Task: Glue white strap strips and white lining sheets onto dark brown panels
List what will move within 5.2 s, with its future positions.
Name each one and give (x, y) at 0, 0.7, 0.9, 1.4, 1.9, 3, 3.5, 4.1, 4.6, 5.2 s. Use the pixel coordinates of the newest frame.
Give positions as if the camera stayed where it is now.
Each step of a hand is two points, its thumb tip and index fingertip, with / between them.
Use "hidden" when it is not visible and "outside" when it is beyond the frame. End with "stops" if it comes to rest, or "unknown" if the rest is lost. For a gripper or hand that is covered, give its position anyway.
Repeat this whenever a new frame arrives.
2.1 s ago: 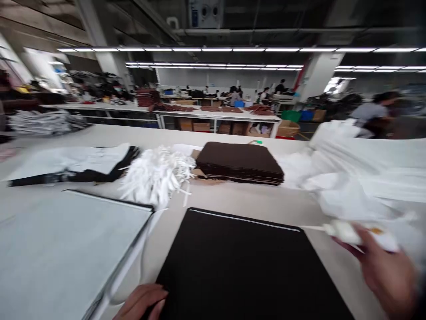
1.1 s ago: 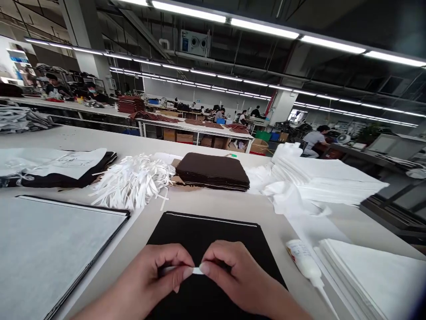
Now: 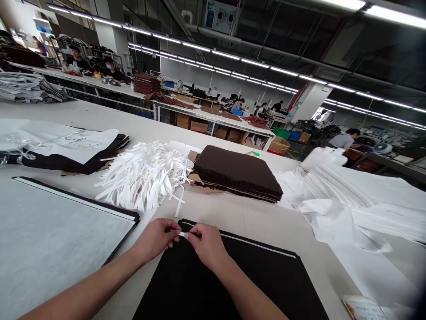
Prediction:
white strap strip: (184, 235) (192, 224) (192, 224) (210, 228) (226, 234) (226, 235) (226, 235) (223, 233) (226, 234) (229, 235)
left hand: (182, 230)/(181, 233) (187, 249)/(192, 227) (188, 248)/(191, 227) (189, 247)/(191, 227) (189, 247)/(190, 226) (198, 246)/(201, 226) (201, 243)/(198, 224) (244, 271)/(240, 245) (245, 260)/(246, 241) (245, 261)/(246, 241)
right hand: (186, 233)/(189, 239) (197, 222)/(196, 227) (196, 222)/(196, 227) (220, 226)/(219, 231) (246, 237)/(245, 242) (245, 237)/(244, 241) (246, 237)/(244, 241) (280, 245)/(278, 249) (289, 251)/(286, 252) (314, 258)/(307, 252)

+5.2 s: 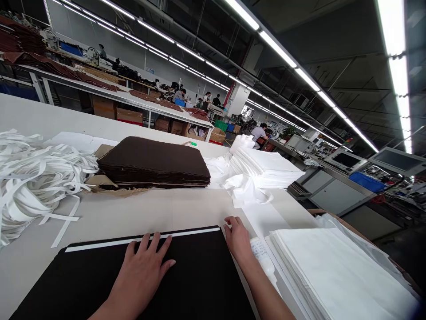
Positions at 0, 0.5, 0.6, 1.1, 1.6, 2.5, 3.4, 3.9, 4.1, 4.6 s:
left hand: (168, 258)/(170, 236) (167, 257)/(170, 235) (167, 257)/(170, 235) (166, 255)/(170, 233) (167, 256)/(170, 234) (167, 257)/(170, 235) (193, 266)/(194, 240) (192, 266)/(192, 239) (185, 262)/(181, 237) (124, 271)/(129, 240)
right hand: (227, 225)/(224, 222) (223, 236)/(216, 227) (223, 236)/(216, 227) (222, 234)/(217, 228) (221, 236)/(217, 228) (196, 248)/(198, 227) (202, 244)/(208, 224) (190, 248)/(191, 228) (188, 249)/(188, 230) (196, 246)/(203, 226)

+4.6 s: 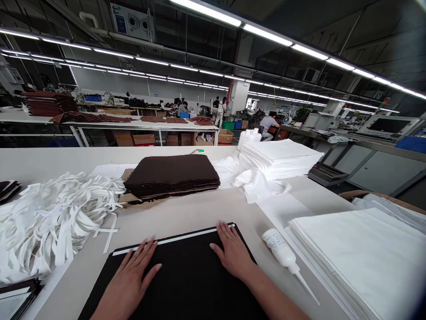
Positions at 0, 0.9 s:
left hand: (158, 268)/(157, 242) (130, 273)/(129, 250)
right hand: (213, 243)/(218, 225) (229, 238)/(235, 224)

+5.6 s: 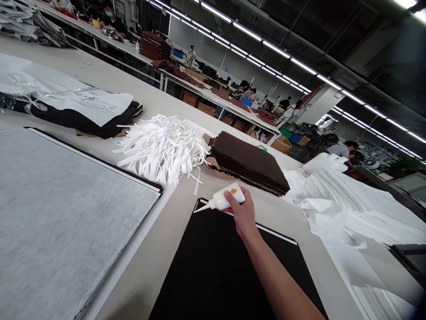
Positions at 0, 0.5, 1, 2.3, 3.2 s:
white glue bottle: (226, 197) (221, 226) (209, 289) outside outside
right hand: (226, 191)/(235, 187) (221, 221)/(228, 211) (208, 291)/(221, 257) outside/(214, 296) outside

